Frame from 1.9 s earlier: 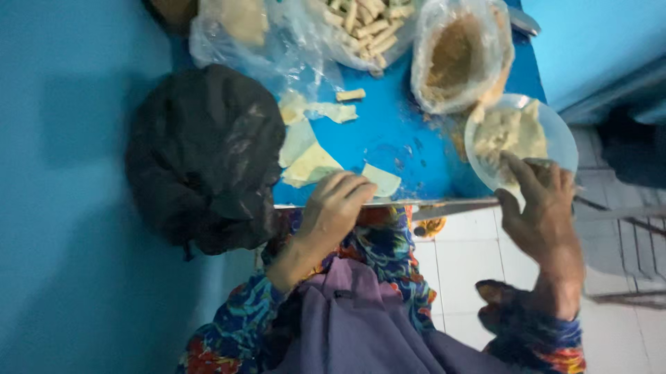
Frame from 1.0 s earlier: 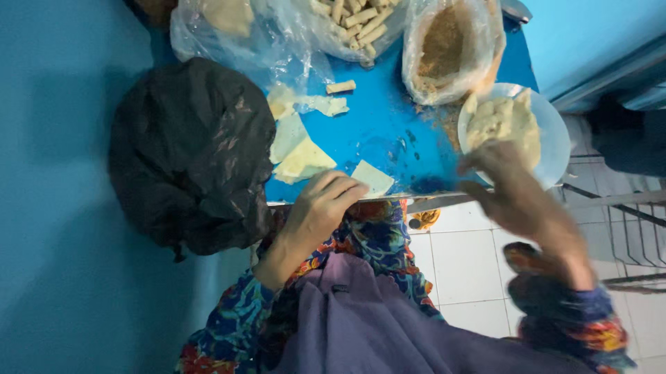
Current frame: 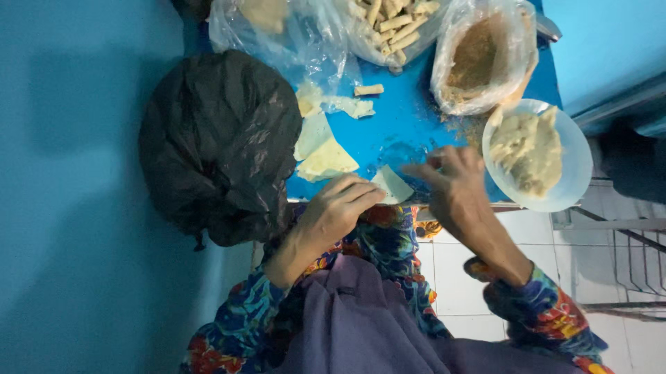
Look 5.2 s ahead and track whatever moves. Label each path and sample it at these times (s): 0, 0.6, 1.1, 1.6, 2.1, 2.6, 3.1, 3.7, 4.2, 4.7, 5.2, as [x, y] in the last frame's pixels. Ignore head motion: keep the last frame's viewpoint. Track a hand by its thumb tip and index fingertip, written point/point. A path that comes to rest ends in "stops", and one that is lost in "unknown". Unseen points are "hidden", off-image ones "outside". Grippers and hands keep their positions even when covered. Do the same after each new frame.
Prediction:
pale yellow speckled pastry wrapper: [312, 134] [312, 134] [312, 134] [330, 125] [360, 121] [363, 126] [405, 126] [379, 146] [380, 149] [380, 157] [382, 174]
creased pale yellow pastry wrapper: hidden hidden hidden hidden hidden [375, 174] [361, 151] [299, 158] stops
left hand: [366, 203]/[381, 192] [372, 201]/[376, 187] [373, 202]/[371, 197] [377, 200]/[375, 195] [358, 133]/[347, 110] [368, 157]/[349, 126] [356, 143]/[350, 140] [363, 138]/[364, 136] [356, 140]/[369, 134] [371, 155]/[370, 136] [381, 176]/[375, 140]
right hand: [426, 188]/[402, 168] [470, 142]/[450, 130] [356, 118]/[345, 107] [346, 101]/[344, 79] [377, 106]/[373, 78] [378, 107]/[379, 75] [426, 108]/[427, 72] [396, 135]/[402, 91] [396, 153]/[406, 100] [391, 168]/[401, 113] [403, 170]/[404, 128]

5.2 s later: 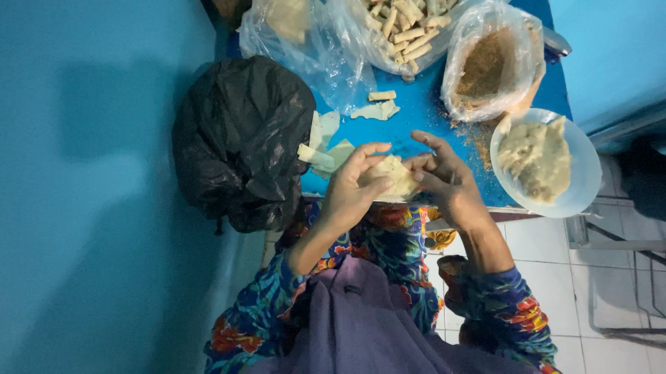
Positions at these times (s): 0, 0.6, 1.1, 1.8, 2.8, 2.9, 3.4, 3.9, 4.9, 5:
pale triangular pastry wrapper: [397, 188] [397, 188] [397, 188] [397, 188] [395, 185] [395, 186] [396, 185] [392, 179] [390, 175] [392, 173]
pale yellow speckled pastry wrapper: [392, 178] [363, 140] [347, 131] stops
left hand: [392, 181]/[387, 146] [353, 131]/[363, 120] [381, 210]/[383, 200] [380, 203]/[378, 200] [378, 207]/[384, 197] [376, 207]/[383, 196] [384, 215]/[390, 196] [385, 197]/[386, 190] [388, 178]/[384, 176] [386, 179]/[382, 179]
right hand: [413, 176]/[415, 135] [457, 173]/[456, 143] [468, 151]/[460, 127] [459, 82]/[482, 34] [424, 199]/[424, 167] [426, 197]/[428, 166] [420, 195]/[426, 163] [401, 200]/[401, 162] [409, 188]/[402, 151] [404, 191]/[403, 157]

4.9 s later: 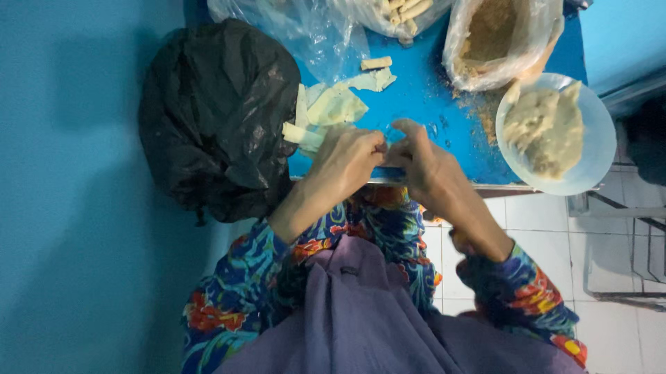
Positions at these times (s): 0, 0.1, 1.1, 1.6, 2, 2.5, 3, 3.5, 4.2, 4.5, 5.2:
pale triangular pastry wrapper: [386, 154] [388, 151] [388, 156] [385, 153] [387, 153] [409, 133] hidden hidden hidden hidden hidden
pale yellow speckled pastry wrapper: [337, 105] [337, 105] [337, 105] [337, 105] [337, 105] [337, 105] [337, 105] [369, 122] [410, 158] stops
left hand: [385, 154]/[381, 152] [382, 155]/[379, 155] [375, 188]/[379, 152] [330, 151]/[334, 128] [335, 147]/[335, 128] [335, 147]/[335, 127] [335, 146]/[333, 138] [336, 147]/[333, 138] [393, 191]/[397, 171] [392, 174]/[396, 165] [398, 190]/[411, 170]
right hand: [407, 164]/[399, 124] [401, 167]/[400, 132] [409, 184]/[402, 150] [418, 165]/[399, 126] [411, 157]/[390, 118] [429, 139]/[422, 87] [431, 100]/[429, 35] [409, 128]/[387, 75] [529, 196]/[528, 156] [526, 201]/[520, 150] [484, 175]/[475, 155]

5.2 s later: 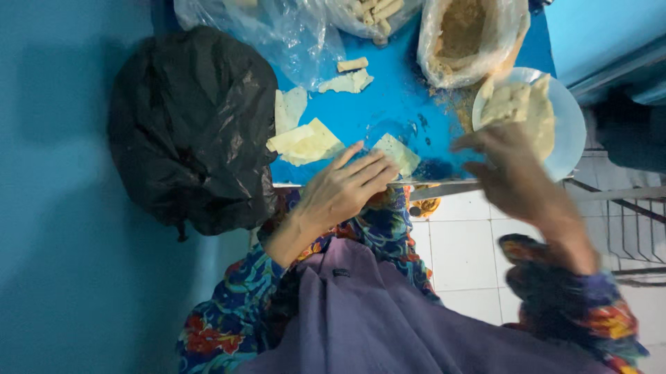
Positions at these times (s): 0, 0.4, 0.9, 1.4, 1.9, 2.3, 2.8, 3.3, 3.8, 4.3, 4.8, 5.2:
pale yellow speckled pastry wrapper: [396, 155] [396, 156] [397, 157] [398, 156] [398, 158] [394, 159] [387, 158] [394, 159] [390, 153] [388, 147] stops
left hand: [383, 188]/[395, 168] [373, 189]/[385, 173] [372, 187]/[386, 174] [376, 184]/[387, 175] [381, 186]/[379, 180] [371, 174]/[359, 161] [370, 169]/[362, 167] [378, 172]/[374, 162] [386, 182]/[389, 165] [377, 164]/[384, 150] [378, 153]/[383, 142] [377, 146]/[377, 143]
right hand: [466, 169]/[455, 150] [421, 153]/[393, 121] [454, 158]/[423, 146] [480, 49]/[465, 34] [434, 29]/outside [433, 75]/[448, 53] [403, 169]/[399, 151] [422, 159]/[421, 126] [409, 167]/[409, 131] [396, 159]/[388, 114] [395, 158]/[391, 119] [402, 156]/[397, 123]

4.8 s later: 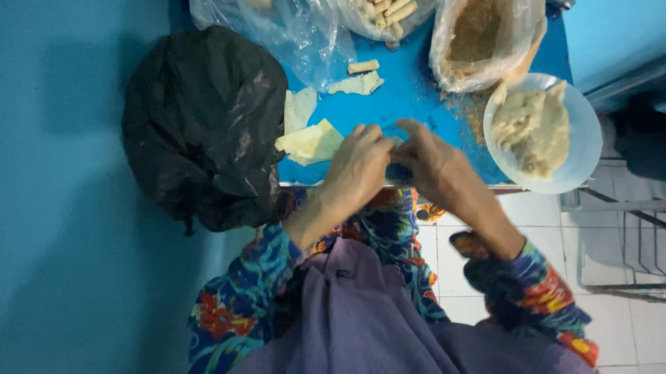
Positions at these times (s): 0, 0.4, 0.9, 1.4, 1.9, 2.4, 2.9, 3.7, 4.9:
creased pale yellow pastry wrapper: [301, 139] [301, 139] [301, 139] [301, 139] [313, 138] [324, 136] [293, 98] [378, 130] [391, 165]
left hand: [386, 156]/[392, 145] [386, 149]/[386, 146] [382, 158]/[387, 152] [382, 151]/[368, 101] [323, 138]/[321, 133] [311, 115]/[310, 106] [290, 97]/[293, 82] [381, 129]/[383, 120] [372, 183]/[375, 171]
right hand: [403, 161]/[400, 122] [411, 159]/[407, 126] [415, 156]/[409, 122] [424, 151]/[411, 103] [453, 70]/[474, 12] [351, 152]/[367, 82] [355, 130]/[354, 74] [410, 138]/[427, 90] [446, 165]/[427, 146]

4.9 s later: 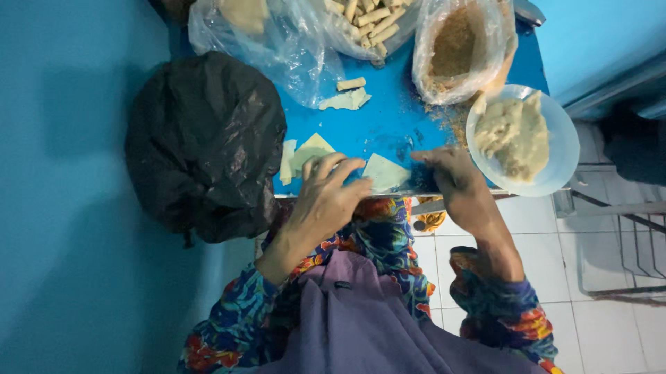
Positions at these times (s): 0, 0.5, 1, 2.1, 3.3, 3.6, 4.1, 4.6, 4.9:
left hand: [366, 194]/[368, 182] [350, 189]/[358, 176] [354, 195]/[363, 185] [358, 195]/[366, 188] [368, 199]/[367, 194] [368, 199]/[366, 193] [364, 198]/[365, 194] [373, 204]/[375, 184] [375, 203]/[373, 183]
right hand: [437, 174]/[417, 156] [494, 206]/[494, 157] [490, 198]/[497, 172] [419, 203]/[397, 177] [438, 52]/[454, 16] [410, 132]/[424, 105] [397, 190]/[391, 162] [414, 182]/[415, 149] [396, 182]/[394, 148]

